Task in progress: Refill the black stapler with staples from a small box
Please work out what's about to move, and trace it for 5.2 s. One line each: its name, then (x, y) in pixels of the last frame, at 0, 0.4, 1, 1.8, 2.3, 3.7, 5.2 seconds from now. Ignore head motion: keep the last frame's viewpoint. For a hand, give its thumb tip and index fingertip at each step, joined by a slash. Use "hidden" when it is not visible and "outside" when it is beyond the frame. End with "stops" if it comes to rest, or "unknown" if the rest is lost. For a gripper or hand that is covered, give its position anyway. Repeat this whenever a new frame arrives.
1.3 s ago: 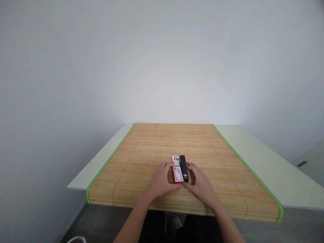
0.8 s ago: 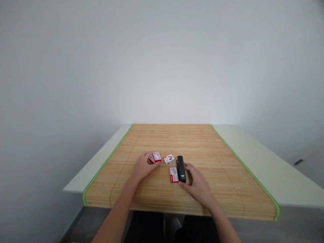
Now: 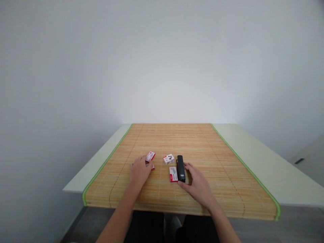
black stapler: (181, 168) (181, 168) (181, 167) (174, 161) (172, 161) (183, 162) (183, 162)
red and white staple box: (151, 167) (144, 164) stops
small white box with dark picture: (169, 159) (169, 158) (162, 151) stops
left hand: (151, 160)/(148, 157) (167, 161)/(165, 154) (168, 160)/(169, 161) (167, 168)/(165, 161) (167, 166)/(165, 165) (167, 166)/(166, 162) (170, 185)/(170, 177)
right hand: (182, 183)/(183, 168) (182, 182)/(183, 169) (184, 182)/(183, 168) (179, 166)/(177, 156) (168, 162)/(168, 158) (185, 181)/(182, 167) (182, 184)/(182, 177)

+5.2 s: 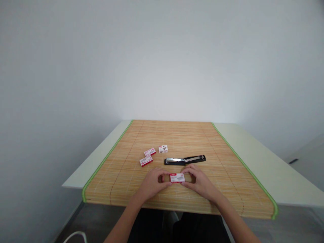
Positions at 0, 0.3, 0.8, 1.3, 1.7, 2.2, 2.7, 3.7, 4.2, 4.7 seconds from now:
red and white staple box with sliding tray: (177, 178) (177, 178) (177, 177) (177, 176) (177, 176) (177, 176) (177, 176) (171, 177) (170, 174) (174, 175)
silver strip of staples: hidden hidden hidden hidden hidden (170, 159) (169, 159) (171, 174) stops
left hand: (171, 184)/(171, 176) (171, 184)/(172, 175) (165, 182)/(164, 176) (167, 181)/(165, 176) (165, 165)/(166, 160) (168, 163)/(167, 159) (168, 163)/(167, 159) (168, 162)/(167, 159) (168, 163)/(167, 160) (166, 173)/(168, 166)
right hand: (183, 183)/(183, 176) (184, 183)/(183, 176) (185, 182)/(184, 175) (187, 181)/(185, 174) (186, 170)/(183, 164) (174, 159)/(176, 166) (174, 157)/(172, 161) (174, 173)/(175, 177) (172, 179)/(172, 181) (174, 178)/(172, 174)

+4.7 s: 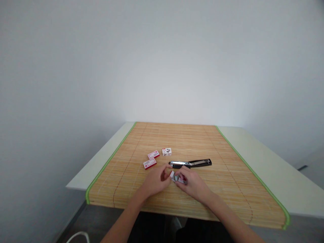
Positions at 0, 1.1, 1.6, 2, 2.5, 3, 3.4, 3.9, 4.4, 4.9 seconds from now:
black stapler: (190, 164) (190, 164) (190, 164) (190, 164) (190, 164) (190, 164) (190, 164) (188, 163) (178, 163) (181, 163)
left hand: (171, 176)/(173, 170) (174, 185)/(171, 177) (175, 184)/(173, 177) (178, 184)/(178, 176) (178, 184)/(177, 176) (179, 184)/(177, 176) (174, 170)/(171, 157) (174, 169)/(172, 165) (174, 169)/(171, 168) (171, 166)/(172, 161)
right hand: (179, 182)/(177, 178) (182, 183)/(179, 177) (194, 184)/(191, 178) (190, 185)/(187, 179) (189, 184)/(188, 177) (189, 184)/(190, 181) (214, 171)/(215, 166) (201, 159)/(198, 152) (176, 167)/(171, 162) (190, 169)/(187, 162)

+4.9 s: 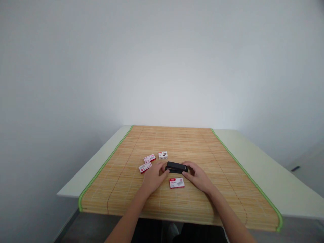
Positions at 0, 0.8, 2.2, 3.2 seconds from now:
black stapler: (177, 167) (177, 168) (177, 169) (158, 162)
red and white staple box with sliding tray: (177, 183) (177, 183) (132, 157) (130, 158)
red and white staple box: (149, 158) (131, 153) (118, 156) (118, 156)
red and white staple box: (145, 167) (126, 159) (116, 165) (116, 165)
small white box with dark picture: (163, 155) (143, 150) (130, 148) (130, 148)
left hand: (167, 170)/(168, 165) (145, 156)/(146, 148) (132, 161)/(135, 157) (159, 167)/(158, 162)
right hand: (186, 174)/(184, 166) (186, 174)/(184, 167) (186, 174)/(183, 167) (186, 173)/(182, 174)

